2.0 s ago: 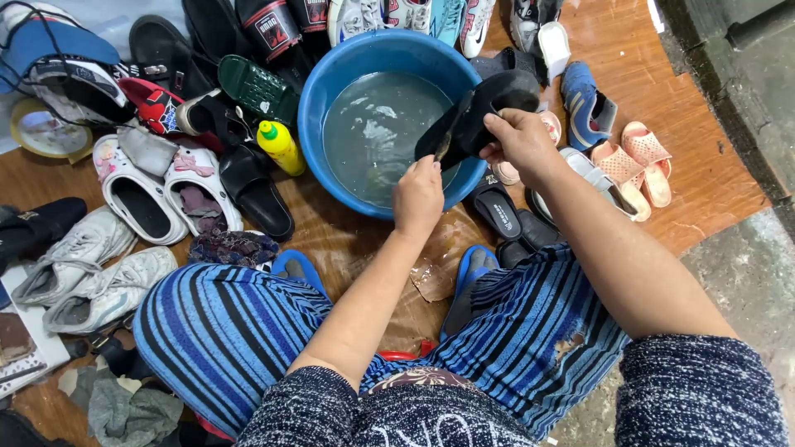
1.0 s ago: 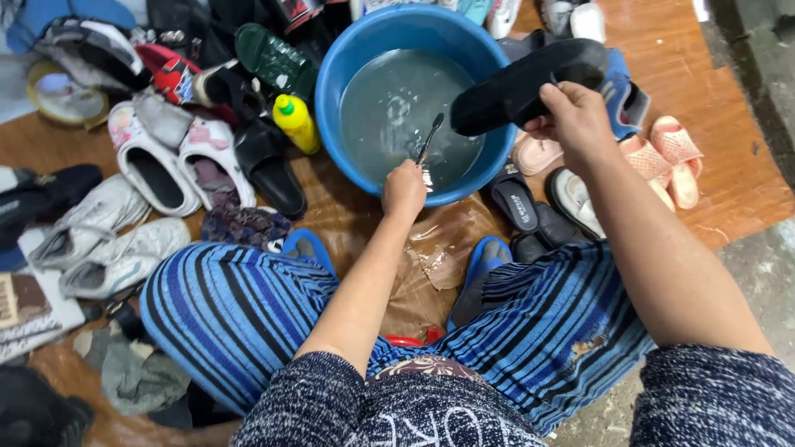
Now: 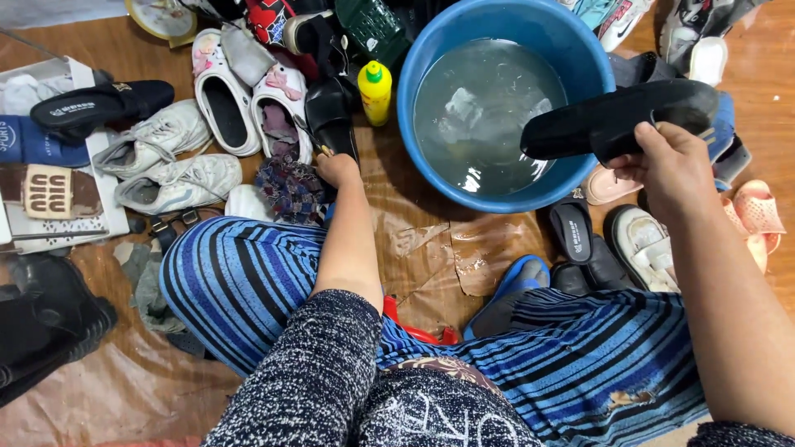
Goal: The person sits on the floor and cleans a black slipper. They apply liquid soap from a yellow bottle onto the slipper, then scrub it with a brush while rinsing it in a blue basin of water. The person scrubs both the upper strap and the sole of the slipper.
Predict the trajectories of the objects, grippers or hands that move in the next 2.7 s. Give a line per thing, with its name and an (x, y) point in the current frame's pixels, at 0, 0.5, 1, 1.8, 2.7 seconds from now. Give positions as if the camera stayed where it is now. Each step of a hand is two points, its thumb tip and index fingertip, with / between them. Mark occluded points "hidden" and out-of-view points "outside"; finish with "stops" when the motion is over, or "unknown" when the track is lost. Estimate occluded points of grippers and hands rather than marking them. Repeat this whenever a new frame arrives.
dark toothbrush: (323, 149) (320, 137) (304, 126) hidden hidden
left hand: (331, 158)/(330, 154) (329, 149)/(331, 146) (348, 146)/(308, 140) (379, 83)/(368, 70) (379, 84)/(365, 76)

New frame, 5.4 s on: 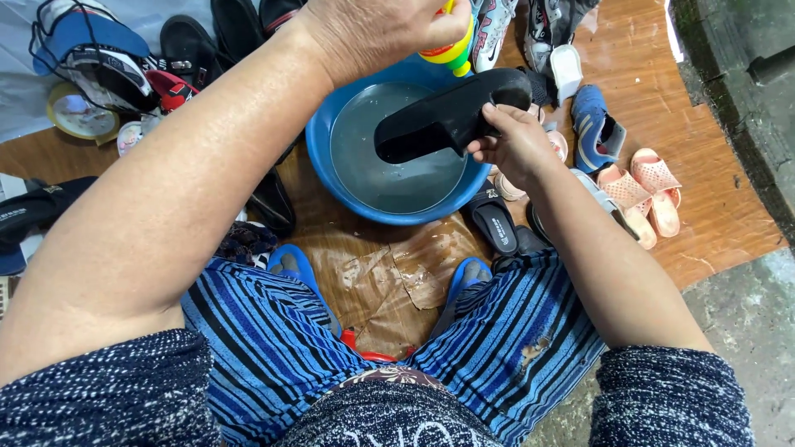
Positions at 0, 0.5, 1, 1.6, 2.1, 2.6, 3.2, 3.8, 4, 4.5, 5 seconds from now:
black slide slipper: (452, 117) (447, 113) (446, 113) (447, 113) (447, 112) (446, 113) (447, 109) (460, 102) (457, 103) (463, 86) (470, 91)
yellow liquid soap bottle: hidden hidden (430, 57) (425, 65) (425, 62) (430, 71) (425, 76) (351, 41) (372, 47) (336, 57) (284, 132)
right hand: (487, 104)/(482, 114) (485, 104)/(474, 114) (486, 102)/(474, 111) (487, 103)/(475, 113) (487, 103)/(475, 114) (486, 102)/(474, 113) (487, 100)/(475, 110) (503, 93)/(487, 103) (503, 93)/(487, 103) (521, 84)/(502, 86) (524, 87)/(510, 92)

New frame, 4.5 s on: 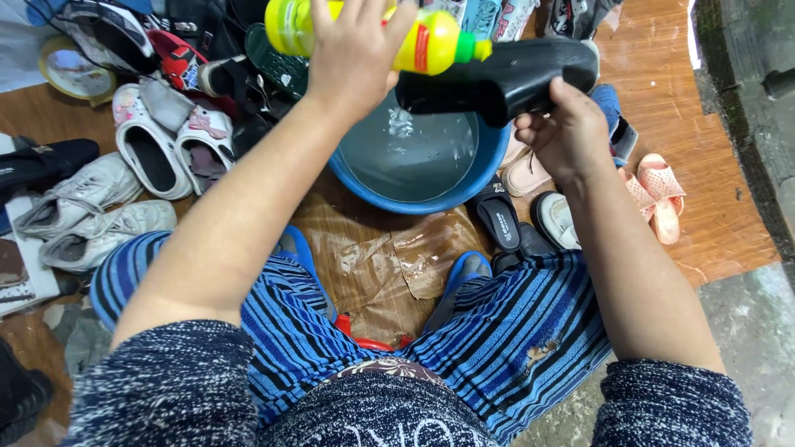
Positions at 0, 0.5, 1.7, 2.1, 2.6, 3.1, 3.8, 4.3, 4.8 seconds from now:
black slide slipper: (497, 79) (501, 86) (508, 94) (501, 111) (495, 103) (501, 104) (520, 96) (518, 90) (500, 105)
dark toothbrush: hidden hidden (253, 169) (268, 181) (418, 104) (475, 124) (431, 133) (422, 136) (479, 124)
yellow liquid soap bottle: (370, 35) (302, 110) (305, 138) stops
left hand: (390, 54)/outside (335, 121)/(326, 83) (295, 172)/(279, 164) (281, 189)/(278, 195) (388, 136)/(391, 126) (448, 160)/(454, 158) (430, 169)/(432, 161) (422, 170)/(422, 160) (462, 168)/(459, 151)
right hand: (559, 82)/(538, 83) (560, 86)/(543, 90) (568, 95)/(545, 98) (554, 110)/(543, 113) (543, 96)/(536, 107) (539, 95)/(531, 105) (550, 97)/(539, 107) (568, 91)/(548, 95) (541, 100)/(534, 111)

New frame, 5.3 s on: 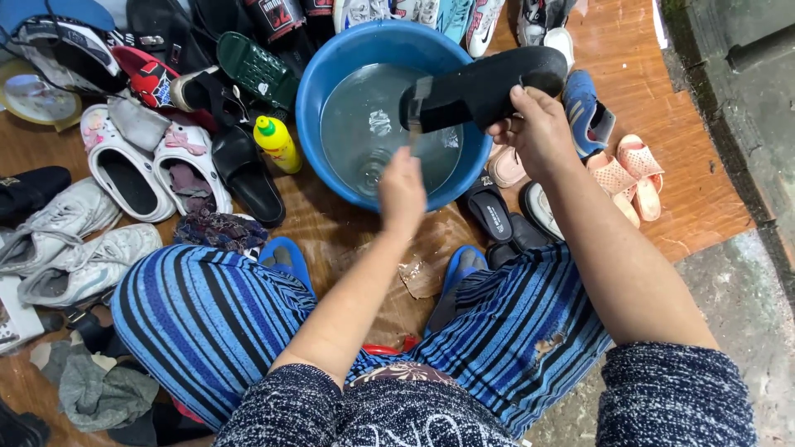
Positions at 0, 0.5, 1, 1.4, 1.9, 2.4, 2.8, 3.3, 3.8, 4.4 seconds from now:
black slide slipper: (483, 89) (490, 86) (500, 78) (498, 76) (471, 95) (459, 107) (458, 110) (463, 110) (474, 102) (485, 88)
dark toothbrush: (415, 119) (398, 131) (446, 115) (399, 119) (426, 112) (447, 117) (462, 124) (444, 119) (456, 125) (396, 133)
left hand: (421, 162)/(418, 150) (407, 165)/(401, 156) (429, 156)/(427, 136) (405, 162)/(398, 146) (424, 155)/(422, 140) (436, 160)/(435, 140) (443, 162)/(441, 138) (429, 158)/(426, 136) (438, 167)/(435, 148) (399, 168)/(394, 157)
right hand: (516, 86)/(509, 100) (526, 82)/(519, 96) (544, 78)/(528, 83) (551, 74)/(532, 81) (502, 95)/(497, 109) (496, 96)/(481, 113) (491, 106)/(481, 116) (499, 102)/(491, 112) (512, 92)/(501, 105) (528, 82)/(518, 95)

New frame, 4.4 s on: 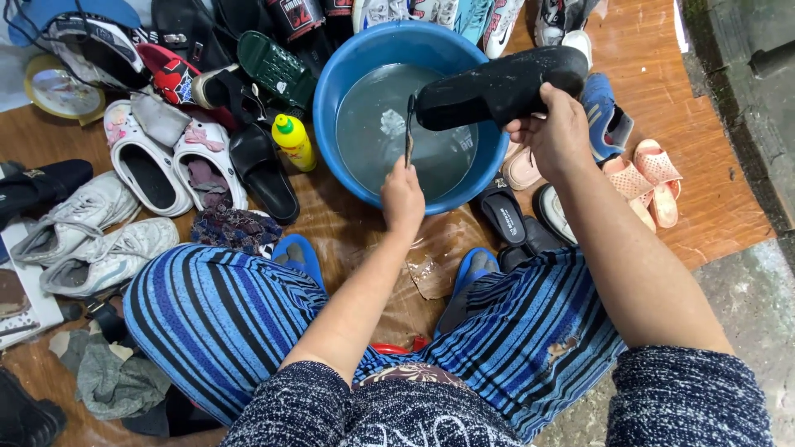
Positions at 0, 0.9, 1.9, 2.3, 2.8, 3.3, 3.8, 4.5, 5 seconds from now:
black slide slipper: (501, 88) (475, 118) (481, 124) (497, 98) (488, 109) (492, 105) (468, 101) (448, 114) (437, 132)
dark toothbrush: (409, 132) (470, 128) (463, 124) (456, 124) (460, 130) (458, 106) (441, 99) (435, 123) (412, 132)
left hand: (411, 166)/(406, 156) (452, 161)/(452, 137) (444, 157)/(445, 132) (437, 156)/(437, 134) (440, 157)/(441, 136) (418, 122)/(431, 107) (404, 120)/(424, 93) (390, 138)/(401, 125) (363, 146)/(377, 130)
right hand: (544, 82)/(534, 95) (494, 118)/(486, 133) (482, 142)/(490, 146) (492, 133)/(502, 132) (488, 141)/(501, 139) (488, 136)/(500, 132) (470, 132)/(483, 131) (455, 152)/(461, 150) (449, 162)/(460, 165)

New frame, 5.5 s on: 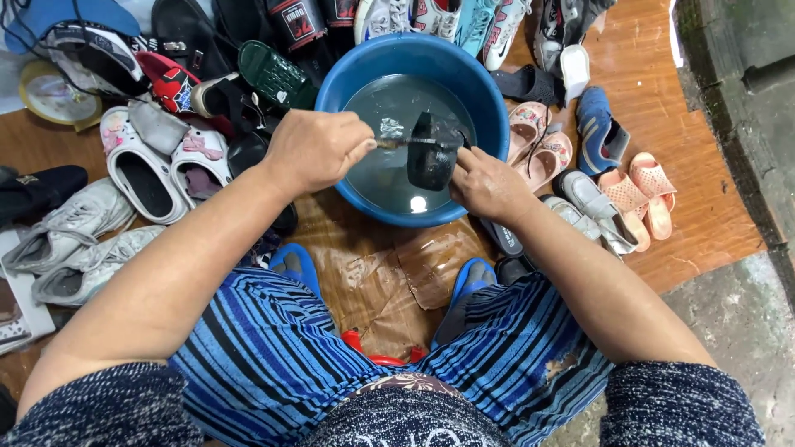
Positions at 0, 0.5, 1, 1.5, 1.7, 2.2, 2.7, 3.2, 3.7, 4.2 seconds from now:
black slide slipper: (435, 150) (437, 140) (441, 144) (444, 145) (459, 127) (475, 105) (482, 95) (491, 96) (475, 119) (484, 114)
dark toothbrush: (405, 142) (415, 125) (416, 122) (425, 124) (428, 122) (428, 125) (449, 121) (446, 125) (449, 130) (457, 161)
left hand: (370, 141)/(363, 141) (370, 130)/(367, 137) (379, 124)/(370, 132) (389, 123)/(377, 130) (391, 129)/(379, 133) (405, 155)/(403, 145) (430, 158)/(426, 140) (425, 163)/(422, 148) (430, 165)/(430, 151) (441, 174)/(439, 159)
right hand: (447, 183)/(457, 180) (448, 171)/(457, 166) (449, 174)/(464, 171) (450, 172)/(466, 168) (462, 153)/(474, 154) (510, 107)/(498, 115) (525, 99)/(514, 103) (538, 97)/(532, 102) (525, 98)/(511, 99) (582, 81)/(501, 100)

